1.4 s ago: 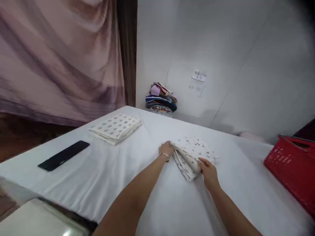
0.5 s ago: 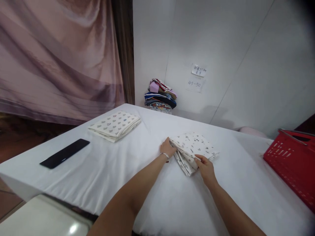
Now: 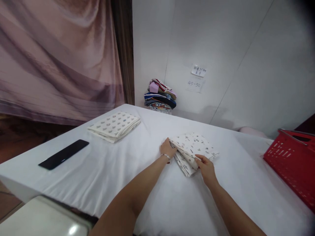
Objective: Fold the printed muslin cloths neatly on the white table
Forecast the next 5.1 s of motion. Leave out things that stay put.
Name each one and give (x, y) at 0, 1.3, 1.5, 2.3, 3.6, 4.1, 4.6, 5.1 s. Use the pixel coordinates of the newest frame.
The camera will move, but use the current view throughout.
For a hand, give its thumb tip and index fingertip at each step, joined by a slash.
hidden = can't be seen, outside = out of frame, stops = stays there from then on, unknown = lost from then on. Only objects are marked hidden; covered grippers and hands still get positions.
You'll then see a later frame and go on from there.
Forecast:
white muslin cloth with small mixed prints: (192, 150) (191, 150) (191, 148) (192, 147) (190, 147) (192, 149) (200, 160) (199, 159)
left hand: (176, 147)/(169, 138) (167, 140)/(169, 139) (167, 140)/(170, 139) (183, 159)/(186, 155) (186, 172)/(192, 169) (185, 170)/(192, 165) (179, 171)/(184, 167) (190, 171)/(194, 169)
right hand: (195, 158)/(195, 155) (189, 172)/(182, 163) (188, 173)/(182, 166) (187, 175)/(181, 167) (216, 148)/(217, 151) (214, 152)/(218, 154) (230, 180)/(231, 184) (217, 182)/(213, 177)

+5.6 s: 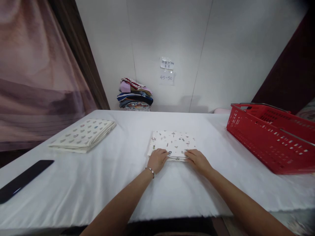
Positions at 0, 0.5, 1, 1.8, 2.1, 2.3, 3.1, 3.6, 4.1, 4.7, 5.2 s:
white muslin cloth with small mixed prints: (173, 144) (173, 145) (173, 145) (174, 147) (175, 147) (176, 146) (172, 147) (173, 149) (176, 148) (181, 147) (182, 148)
left hand: (168, 157)/(170, 155) (160, 157)/(163, 155) (162, 159)/(164, 156) (157, 159)/(159, 159) (155, 154)/(156, 156) (157, 145)/(158, 141) (164, 137)/(159, 132) (163, 137)/(158, 133) (155, 136)/(152, 136) (164, 152)/(158, 151) (154, 144)/(153, 139)
right hand: (187, 159)/(184, 155) (188, 157)/(185, 158) (187, 160)/(183, 159) (176, 159)/(173, 158) (167, 160)/(162, 156) (167, 162)/(162, 157) (181, 147)/(183, 141) (182, 137)/(185, 133) (192, 140)/(196, 137) (199, 144)/(202, 140) (169, 163)/(168, 154)

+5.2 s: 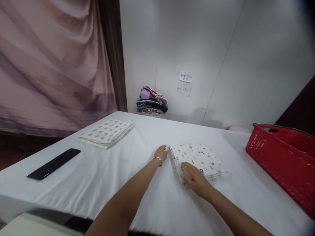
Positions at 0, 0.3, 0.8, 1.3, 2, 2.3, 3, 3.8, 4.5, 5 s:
left hand: (167, 151)/(166, 146) (169, 148)/(170, 144) (169, 148)/(172, 146) (170, 149)/(172, 146) (169, 148)/(171, 146) (170, 146)/(172, 146) (170, 149)/(171, 151) (181, 158)/(181, 151) (190, 167)/(189, 158) (189, 168)/(188, 159)
right hand: (184, 175)/(181, 165) (178, 184)/(177, 169) (184, 183)/(176, 173) (183, 185)/(176, 173) (183, 186)/(177, 174) (183, 173)/(179, 172) (180, 168)/(181, 171) (177, 177)/(177, 180) (219, 166)/(217, 162) (222, 169)/(227, 173)

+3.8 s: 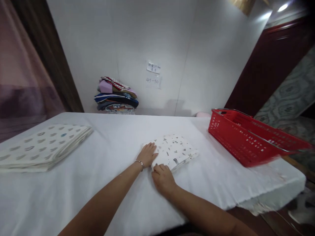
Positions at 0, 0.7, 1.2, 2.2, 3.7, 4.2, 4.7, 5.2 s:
white muslin cloth with small mixed prints: (171, 151) (168, 153) (172, 155) (174, 156) (174, 160) (174, 159) (175, 158) (167, 134)
left hand: (156, 154)/(157, 147) (167, 160)/(164, 152) (165, 162)/(164, 153) (166, 177)/(169, 171) (156, 146)/(149, 141) (158, 140)/(154, 141) (158, 148)/(156, 148) (151, 127)/(147, 122)
right hand: (154, 175)/(154, 178) (191, 152)/(189, 149) (193, 153)/(197, 156) (199, 170)/(194, 161) (182, 142)/(183, 136) (183, 141)/(181, 137) (187, 144)/(186, 138) (187, 128)/(184, 122)

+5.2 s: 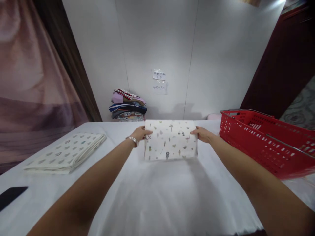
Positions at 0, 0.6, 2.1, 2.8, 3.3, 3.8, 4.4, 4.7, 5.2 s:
white muslin cloth with small mixed prints: (170, 140) (160, 176) stops
left hand: (153, 133)/(150, 129) (134, 193)/(138, 191) (139, 160)/(136, 156) (136, 156)/(135, 156) (137, 156)/(134, 155) (134, 159)/(132, 160) (133, 167)/(133, 172) stops
right hand: (191, 134)/(188, 127) (186, 181)/(183, 173) (162, 169)/(161, 160) (156, 162)/(156, 155) unknown

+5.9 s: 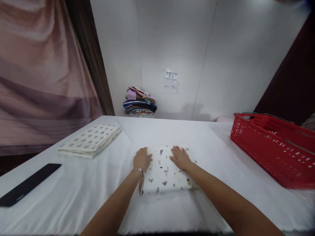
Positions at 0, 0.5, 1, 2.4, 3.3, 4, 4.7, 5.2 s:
white muslin cloth with small mixed prints: (166, 169) (169, 169) (172, 167) (186, 167) stops
left hand: (151, 154)/(149, 150) (162, 157)/(156, 149) (161, 156)/(156, 149) (168, 173)/(160, 164) (157, 156)/(157, 155) (158, 162)/(158, 158) (158, 159)/(158, 157) (156, 155)/(157, 153)
right hand: (171, 157)/(172, 149) (172, 155)/(173, 147) (187, 149)/(188, 145) unknown

